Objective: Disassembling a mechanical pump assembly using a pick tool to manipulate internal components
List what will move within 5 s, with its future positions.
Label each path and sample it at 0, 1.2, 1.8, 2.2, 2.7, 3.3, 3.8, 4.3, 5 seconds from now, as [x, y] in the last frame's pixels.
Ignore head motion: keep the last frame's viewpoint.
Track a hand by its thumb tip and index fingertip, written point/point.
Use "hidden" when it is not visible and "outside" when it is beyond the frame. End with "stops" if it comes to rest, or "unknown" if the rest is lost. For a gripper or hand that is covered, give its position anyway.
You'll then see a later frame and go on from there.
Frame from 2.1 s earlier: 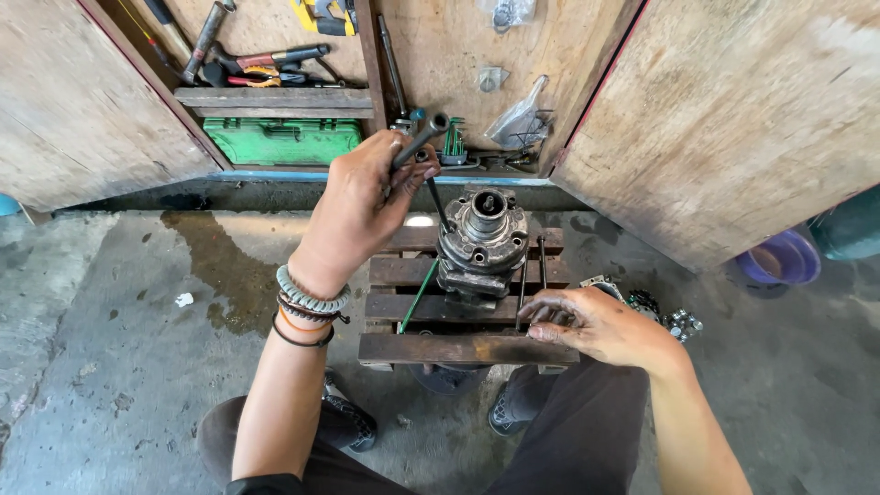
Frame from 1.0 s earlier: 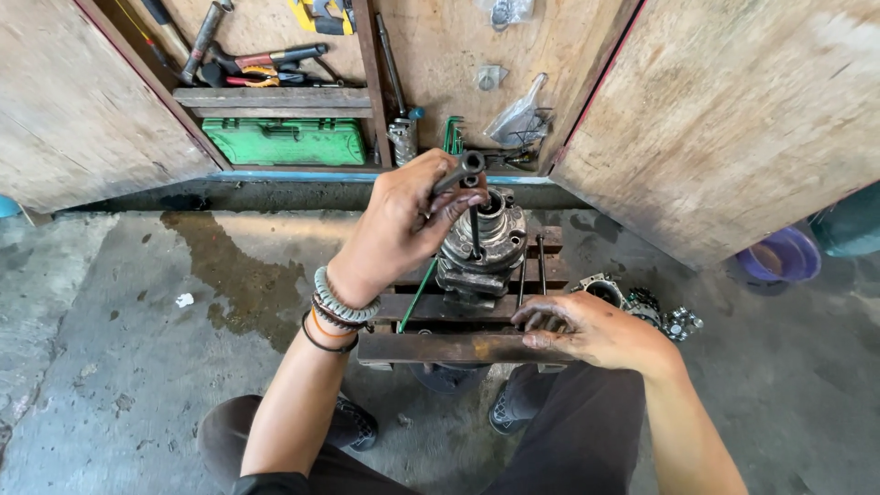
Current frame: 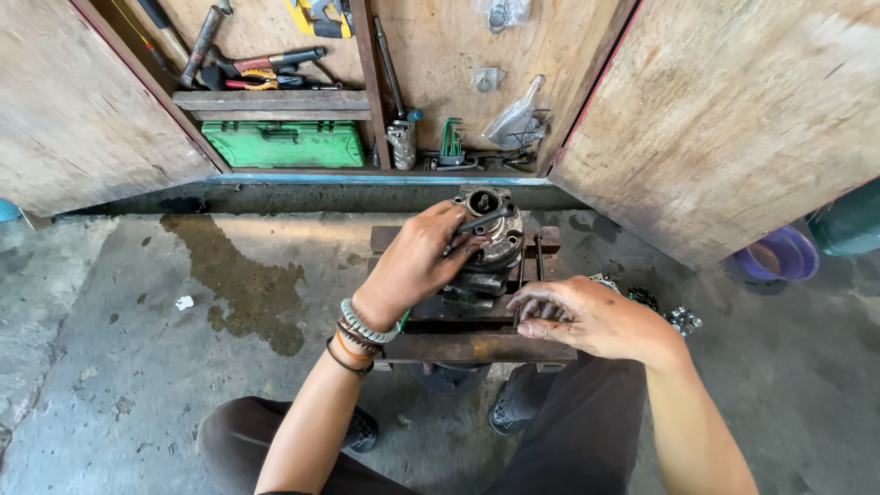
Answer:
long black bolt: [470, 226] [412, 264] [399, 259] [416, 255] [474, 241] [539, 195] [523, 212] [518, 226] [517, 231]
left hand: [481, 246]/[455, 249] [465, 257]/[444, 260] [447, 257]/[414, 279] [455, 264]/[427, 278] [510, 274]/[480, 260] [460, 258]/[453, 241] [462, 252]/[455, 236] stops
right hand: [523, 331]/[520, 320] [489, 246]/[488, 249] [497, 241]/[490, 238] [490, 248]/[484, 236] [500, 232]/[494, 219] [556, 164]/[560, 133] [542, 188]/[539, 178] [534, 220]/[523, 197] [525, 233]/[525, 228]

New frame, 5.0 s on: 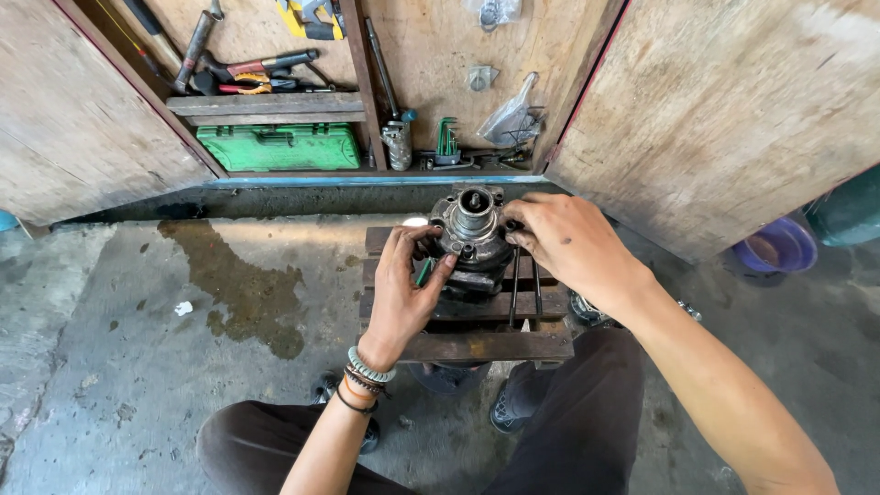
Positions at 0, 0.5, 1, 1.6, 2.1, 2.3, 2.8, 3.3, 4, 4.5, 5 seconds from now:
long black bolt: [536, 282] [536, 282] [536, 282] [540, 276] [559, 247] [563, 188] [358, 180] [337, 198] [396, 219] stops
left hand: [455, 255]/[442, 234] [456, 256]/[442, 233] [454, 256]/[442, 233] [445, 254]/[431, 235] [431, 254]/[420, 236] [430, 255]/[417, 235] [423, 255]/[413, 225] [428, 251]/[418, 224] stops
right hand: [516, 234]/[516, 229] [515, 234]/[518, 232] [511, 236]/[519, 226] [534, 239]/[536, 230] [556, 215]/[556, 203] [585, 139]/[587, 113] [443, 150]/[448, 131] [436, 181]/[432, 164] [444, 232]/[445, 208] [443, 226]/[450, 219] [443, 220]/[444, 219]

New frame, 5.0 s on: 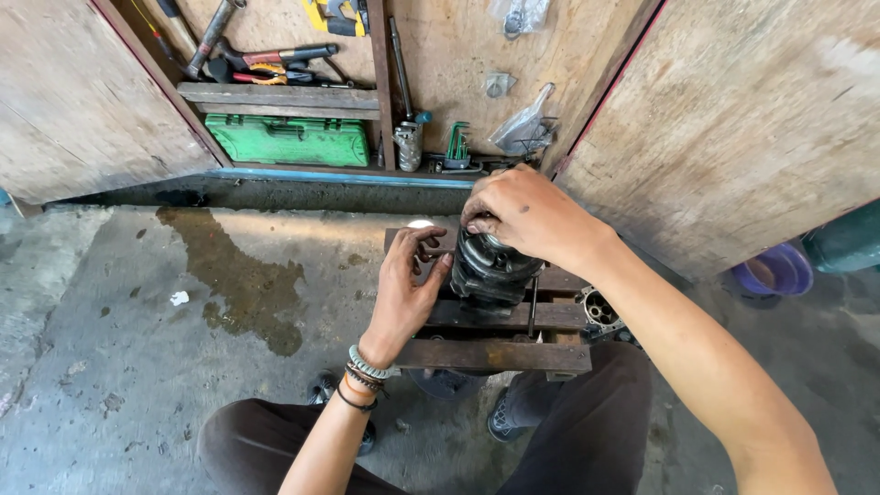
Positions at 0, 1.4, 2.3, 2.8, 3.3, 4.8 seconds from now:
long black bolt: [532, 301] [532, 301] [532, 301] [532, 301] [532, 301] [561, 139]
left hand: [450, 256]/[447, 231] [462, 227]/[461, 230] [459, 242]/[461, 235] [461, 229]/[462, 237] [463, 239]/[461, 234] [450, 250]/[462, 235]
right hand: [471, 225]/[472, 225] [574, 245]/[576, 235] [558, 271]/[554, 266] [556, 286]/[550, 283] [551, 286]/[550, 285] [574, 120]/[569, 122]

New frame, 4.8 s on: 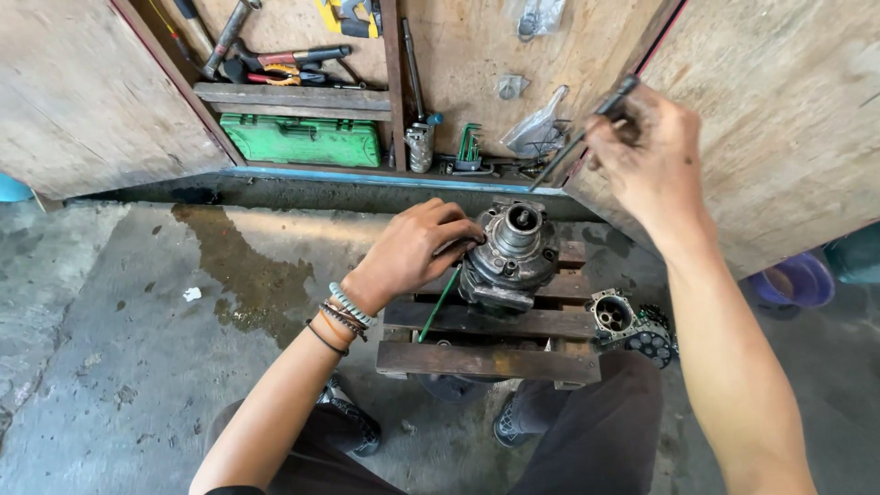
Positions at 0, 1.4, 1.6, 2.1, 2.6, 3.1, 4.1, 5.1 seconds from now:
long black bolt: [579, 138] [501, 184] [502, 186] [505, 191] [504, 198] [502, 198] stops
left hand: [463, 248]/[475, 233] [472, 242]/[478, 238] [474, 244]/[479, 238] [476, 243]/[481, 238] [495, 259]/[482, 195] [519, 300]/[499, 207] [521, 298]/[499, 211] [524, 293]/[494, 205]
right hand: [591, 118]/[586, 120] [505, 186]/[509, 166] [501, 180]/[517, 164] [533, 172]/[543, 179] [525, 182]/[559, 188] [522, 174]/[528, 173] [506, 212]/[514, 209] [502, 221]/[499, 215]

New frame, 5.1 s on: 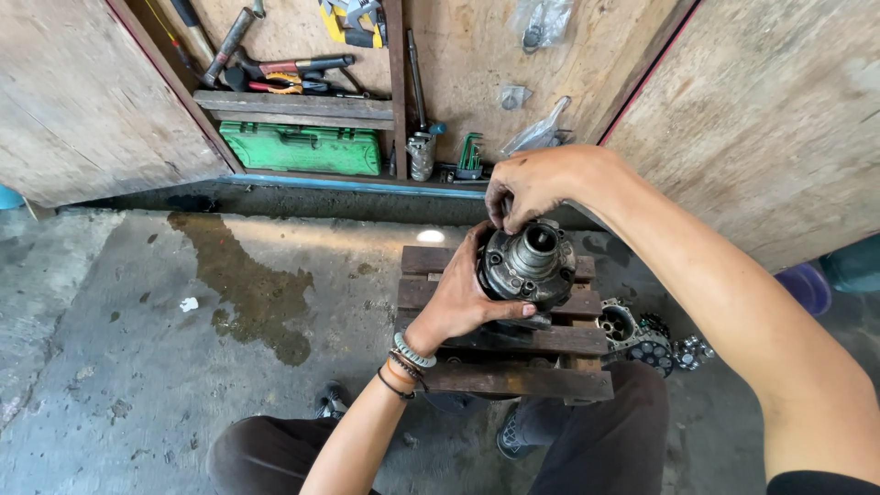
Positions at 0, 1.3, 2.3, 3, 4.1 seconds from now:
right hand: [509, 238]/[506, 232] [504, 233]/[507, 212] [508, 231]/[518, 212] [514, 236]/[517, 218] [501, 237]/[508, 225]

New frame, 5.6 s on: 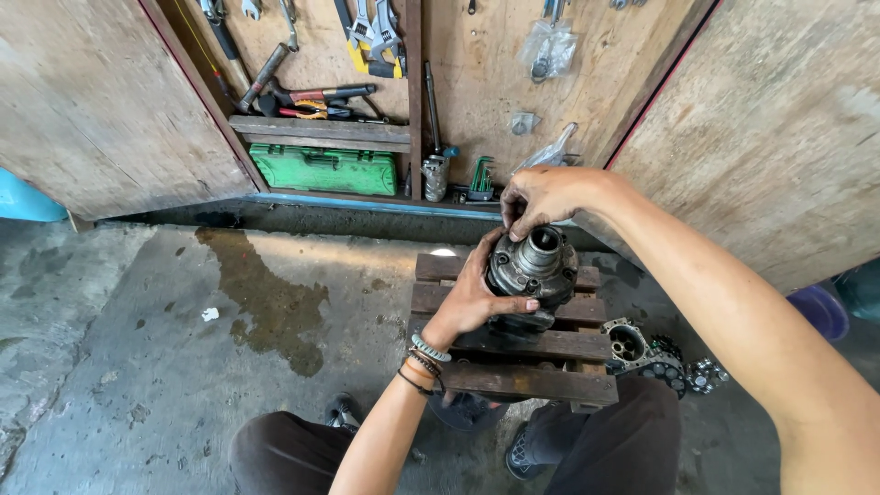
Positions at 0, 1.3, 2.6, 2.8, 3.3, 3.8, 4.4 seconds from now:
left hand: [535, 311]/[510, 233] [536, 312]/[511, 233] [534, 312]/[510, 235] [534, 313]/[511, 235] [534, 314]/[510, 236] [532, 309]/[499, 234] [457, 333]/[443, 315]
right hand: [515, 242]/[516, 234] [517, 238]/[517, 231] [509, 243]/[512, 230] [510, 240]/[516, 229] [506, 244]/[513, 232] [515, 229]/[512, 224] [594, 267]/[591, 254]

